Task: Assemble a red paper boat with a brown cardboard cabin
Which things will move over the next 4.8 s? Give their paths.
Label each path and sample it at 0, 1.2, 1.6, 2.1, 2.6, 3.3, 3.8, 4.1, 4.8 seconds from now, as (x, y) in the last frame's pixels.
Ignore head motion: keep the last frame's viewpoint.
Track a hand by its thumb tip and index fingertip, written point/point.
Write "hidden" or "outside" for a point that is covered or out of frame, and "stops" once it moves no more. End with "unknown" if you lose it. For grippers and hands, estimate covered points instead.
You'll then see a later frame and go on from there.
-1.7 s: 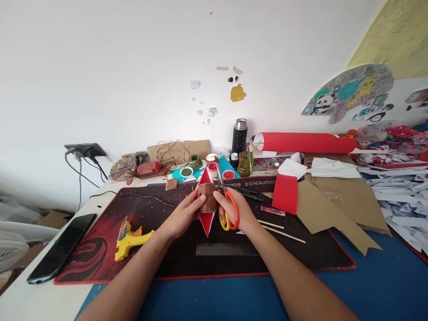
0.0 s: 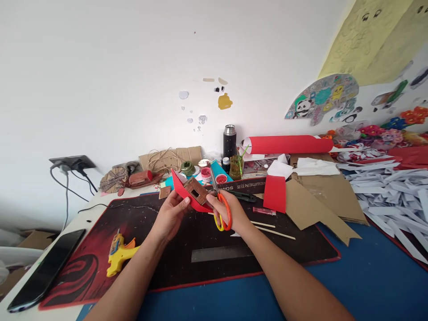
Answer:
red paper boat with brown cabin: (194, 193) (193, 194) (138, 178) (162, 181) (182, 189) (193, 194) (185, 189) (180, 188) (188, 189)
scissors with red and yellow handles: (220, 205) (219, 206) (215, 213) (202, 228) (200, 231) (193, 241) (191, 241) (191, 238) (193, 242)
left hand: (192, 197)/(190, 187) (189, 195)/(188, 186) (131, 177)/(136, 176) (155, 182)/(160, 179) (176, 190)/(178, 182) (187, 196)/(192, 187) (179, 191)/(183, 187) (176, 190)/(179, 186) (183, 191)/(185, 186)
right hand: (205, 195)/(209, 199) (205, 195)/(208, 200) (199, 203)/(204, 210) (189, 231)/(196, 227) (193, 233)/(196, 219) (193, 230)/(195, 224) (190, 235)/(195, 224) (190, 242)/(195, 227) (194, 211)/(196, 220)

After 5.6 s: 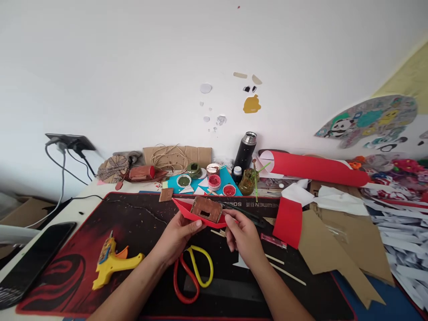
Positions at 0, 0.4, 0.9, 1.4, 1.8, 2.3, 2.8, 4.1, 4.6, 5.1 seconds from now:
red paper boat with brown cabin: (204, 212) (205, 214) (208, 215) (207, 214) (209, 216) (213, 213) (213, 211) (211, 216) (206, 213) (203, 215)
left hand: (203, 219)/(201, 206) (192, 208)/(192, 202) (196, 213)/(195, 206) (195, 212)/(195, 204) (196, 216)/(197, 204) (193, 213)/(193, 205) (193, 217)/(194, 203) (203, 229)/(198, 200) (201, 220)/(198, 206) (207, 226)/(203, 209)
right hand: (224, 212)/(218, 214) (226, 214)/(220, 212) (230, 212)/(223, 210) (232, 212)/(224, 210) (232, 212)/(226, 209) (235, 210)/(229, 207) (234, 211)/(226, 207) (233, 212)/(225, 210) (224, 220)/(221, 207) (220, 224)/(219, 209)

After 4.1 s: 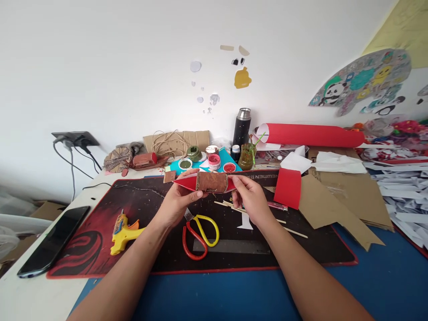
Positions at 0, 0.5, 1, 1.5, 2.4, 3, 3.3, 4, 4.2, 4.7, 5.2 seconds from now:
red paper boat with brown cabin: (211, 183) (207, 181) (204, 182) (203, 181) (210, 179) (208, 178) (208, 178) (208, 178) (207, 178) (202, 179) (203, 183)
left hand: (205, 191)/(199, 171) (202, 184)/(199, 176) (208, 188)/(204, 179) (207, 187)/(203, 177) (192, 175)/(194, 175) (190, 174)/(193, 175) (189, 173)/(192, 176) (183, 171)/(188, 171) (186, 172)/(188, 171) (188, 176)/(185, 174) (191, 179)/(189, 170)
right hand: (232, 175)/(225, 179) (224, 183)/(222, 178) (220, 186)/(220, 179) (219, 187)/(219, 179) (222, 184)/(230, 194) (225, 181)/(227, 190) (227, 179)/(229, 191) (230, 177)/(229, 186) (229, 178)/(225, 182) (226, 181)/(221, 180) (225, 185)/(220, 179)

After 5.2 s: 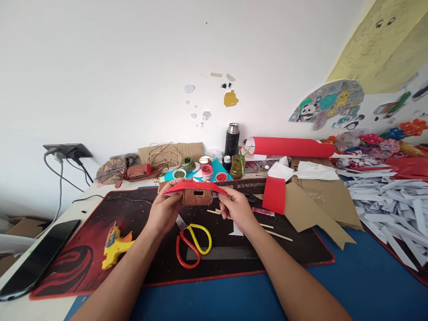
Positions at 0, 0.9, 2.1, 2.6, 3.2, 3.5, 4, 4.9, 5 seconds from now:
red paper boat with brown cabin: (197, 193) (193, 205) (189, 203) (137, 196) (140, 192) (142, 193) (147, 192) stops
left hand: (185, 189)/(183, 181) (183, 188)/(183, 184) (178, 185)/(177, 179) (140, 181)/(136, 180) (140, 181)/(137, 182) (139, 183)/(136, 181) (133, 176)/(132, 173) (165, 196)/(164, 190) (166, 195)/(164, 190)
right hand: (217, 193)/(212, 188) (209, 198)/(208, 202) (214, 200)/(218, 204) (215, 197)/(220, 202) (213, 199)/(218, 203) (213, 199)/(218, 204) (212, 201)/(217, 205) (211, 199)/(213, 208) (210, 201)/(210, 208)

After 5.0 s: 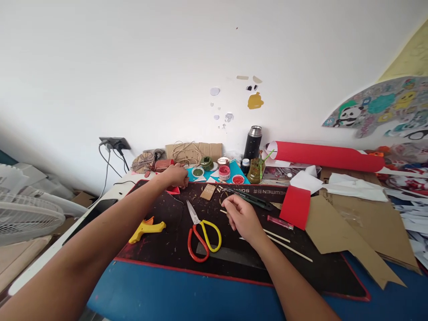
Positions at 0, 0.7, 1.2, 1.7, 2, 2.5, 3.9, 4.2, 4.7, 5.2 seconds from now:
scissors with red and yellow handles: (201, 231) (201, 231) (201, 231) (201, 231) (201, 231) (201, 231) (218, 211) (210, 217) (216, 210) (220, 217)
small brown cardboard square: hidden (217, 197) (218, 204) (219, 202) (217, 204) (207, 190) (200, 188) (203, 187) (192, 180) (201, 188)
left hand: (184, 189)/(183, 185) (218, 205)/(223, 189) (221, 213)/(225, 190) (212, 195)/(210, 205) (214, 199)/(211, 207) (206, 189)/(201, 195) (195, 183)/(195, 187) (199, 185)/(199, 189) (190, 177)/(188, 185) (197, 184)/(193, 190)
right hand: (223, 201)/(223, 208) (226, 197)/(227, 203) (224, 201)/(225, 206) (225, 199)/(228, 206) (223, 201)/(226, 207) (218, 205)/(219, 211) (216, 208)/(218, 207) (207, 209)/(208, 210) (215, 198)/(207, 201) (216, 201)/(209, 209)

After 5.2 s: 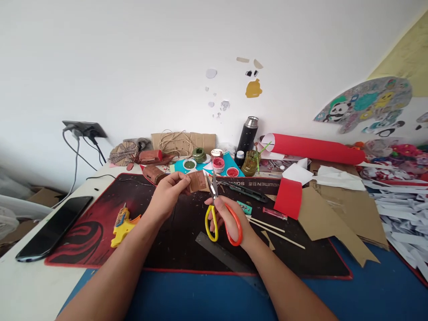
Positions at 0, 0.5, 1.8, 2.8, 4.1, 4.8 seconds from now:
small brown cardboard square: (197, 182) (202, 186) (202, 187) (204, 187) (196, 181) (195, 180)
left hand: (193, 178)/(187, 184) (199, 183)/(193, 187) (199, 184)/(192, 188) (201, 184)/(194, 189) (193, 177)/(186, 183) (192, 177)/(185, 183)
right hand: (215, 196)/(205, 204) (210, 200)/(208, 211) (206, 203)/(214, 219) (207, 201)/(211, 218) (220, 194)/(201, 207) (218, 197)/(201, 210)

